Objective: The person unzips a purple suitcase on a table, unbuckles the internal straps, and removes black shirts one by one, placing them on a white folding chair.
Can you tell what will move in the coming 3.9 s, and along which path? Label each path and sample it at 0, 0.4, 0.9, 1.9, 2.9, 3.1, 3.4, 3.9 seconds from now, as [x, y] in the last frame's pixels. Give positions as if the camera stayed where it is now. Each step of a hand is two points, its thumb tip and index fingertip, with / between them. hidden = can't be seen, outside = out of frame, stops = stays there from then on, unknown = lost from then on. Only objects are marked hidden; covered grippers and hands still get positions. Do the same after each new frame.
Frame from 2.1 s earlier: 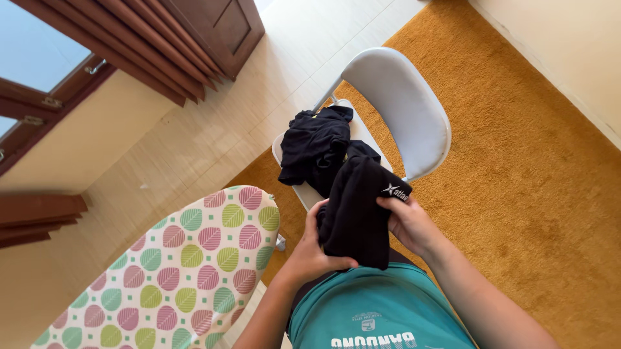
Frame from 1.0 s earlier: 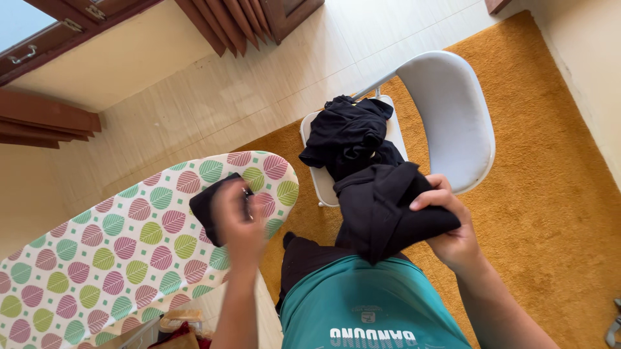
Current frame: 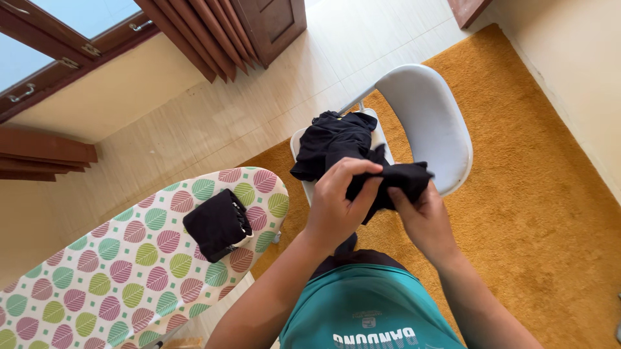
black polo shirt with atlas logo: [390, 184] [386, 209] [381, 197] [375, 224] [355, 153] [351, 150] [352, 158] [352, 158]
left hand: [377, 177]/[372, 166] [361, 237]/[359, 182] [336, 239]/[329, 204] [317, 212]/[311, 187] [310, 117]/[300, 107] [323, 133]/[308, 109] [335, 202]/[324, 182] [261, 214]/[226, 201]
right hand: [390, 192]/[391, 178] [416, 193]/[403, 184] [433, 179]/[436, 175] [421, 232]/[417, 223] [423, 105]/[431, 103] [404, 125]/[423, 101] [378, 186]/[385, 164] [352, 238]/[349, 223]

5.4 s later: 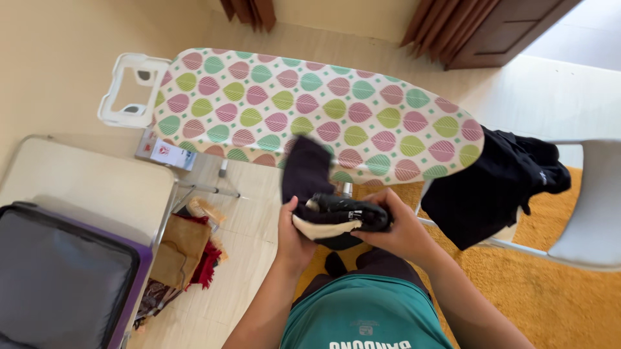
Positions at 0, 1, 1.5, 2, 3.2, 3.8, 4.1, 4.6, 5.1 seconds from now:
black T-shirt with cream square graphic: [328, 202] [350, 220] [342, 204] [347, 204] [385, 242] [408, 244] [419, 250] [494, 260] [554, 242]
left hand: [296, 198]/[326, 198] [333, 229]/[337, 226] [341, 227]/[340, 201] [321, 214]/[318, 194] [369, 244]/[357, 220] [374, 238]/[368, 227] [382, 245]/[373, 221] [430, 200]/[442, 164] [534, 174]/[533, 165]
right hand: [356, 237]/[365, 208] [363, 247]/[359, 225] [368, 258]/[367, 215] [382, 237]/[378, 205] [415, 247]/[443, 252] [477, 293]/[467, 247] [496, 291]/[501, 277] outside outside

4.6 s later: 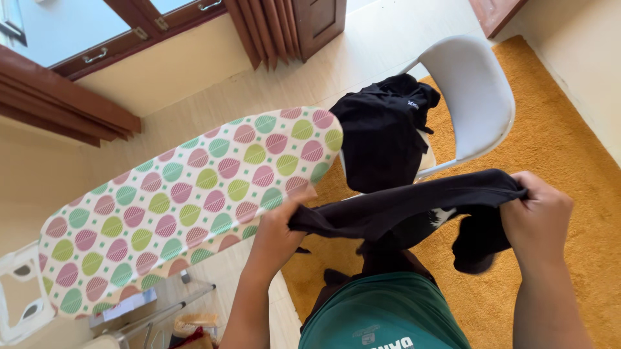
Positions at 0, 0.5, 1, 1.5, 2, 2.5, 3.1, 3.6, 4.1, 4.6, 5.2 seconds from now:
black T-shirt with cream square graphic: [408, 211] [436, 177] [409, 112] [394, 139] stops
left hand: [314, 220]/[302, 185] [378, 135]/[374, 127] [377, 33]/[372, 18] [391, 134]/[382, 125] [381, 167]/[372, 162] [343, 269]/[334, 262] outside outside outside outside outside
right hand: [499, 177]/[502, 185] [523, 128]/[517, 130] [519, 6]/[518, 9] [432, 129]/[432, 117] [387, 139]/[379, 135] [339, 238]/[327, 236] outside outside outside outside outside

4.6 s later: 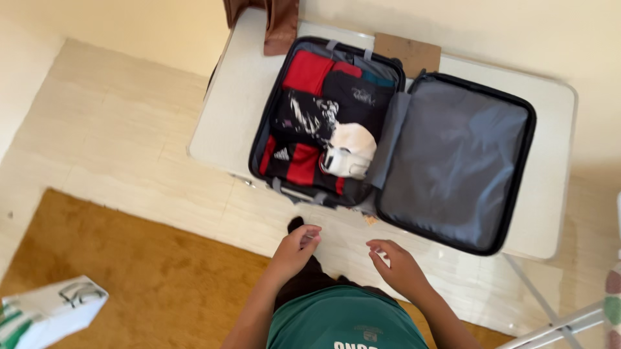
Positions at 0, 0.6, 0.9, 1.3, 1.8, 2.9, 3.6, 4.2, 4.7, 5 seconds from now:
charcoal T-shirt with script logo and white print: [355, 111] [355, 111] [355, 111] [355, 111] [340, 106] [372, 138] [357, 238] outside outside outside
left hand: [320, 240]/[320, 232] [284, 162]/[286, 157] [278, 161]/[281, 156] [279, 160]/[282, 155] [285, 159]/[289, 151] [307, 141]/[309, 132] [352, 247]/[373, 236] outside outside outside
right hand: [372, 256]/[370, 247] [340, 126]/[354, 111] [342, 106]/[363, 93] [357, 114]/[381, 106] [351, 114]/[363, 114] [403, 157]/[415, 131] [367, 254]/[374, 249] outside outside outside

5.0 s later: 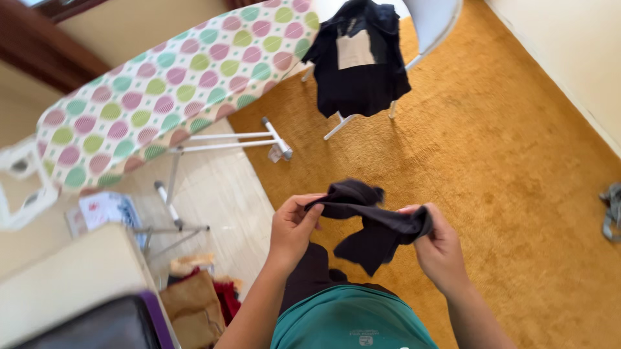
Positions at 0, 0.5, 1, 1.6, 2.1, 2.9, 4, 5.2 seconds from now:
charcoal T-shirt with script logo and white print: [374, 225] [335, 166] [304, 118] [336, 81] [411, 61] [402, 62] [368, 41] [368, 41]
left hand: [321, 206]/[325, 198] [273, 114]/[263, 112] [289, 49]/[281, 44] outside [407, 12]/outside outside [359, 11]/[357, 5] [373, 27]/[365, 16]
right hand: [408, 221]/[400, 215] [385, 149]/[379, 142] [301, 110]/[323, 90] [355, 66]/[351, 59] outside [467, 6]/[453, 4] [396, 34]/[401, 30] [387, 51]/[391, 50]

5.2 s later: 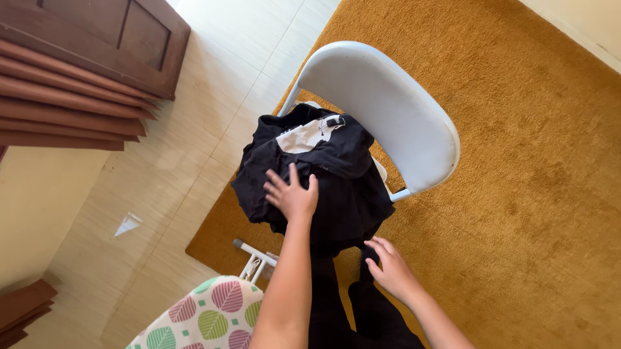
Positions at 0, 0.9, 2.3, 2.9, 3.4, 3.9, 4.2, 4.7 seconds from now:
left hand: [313, 178]/[292, 162] [315, 219]/[284, 202] outside outside outside outside outside outside
right hand: [366, 260]/[366, 240] [371, 283]/[369, 261] outside outside outside outside outside outside

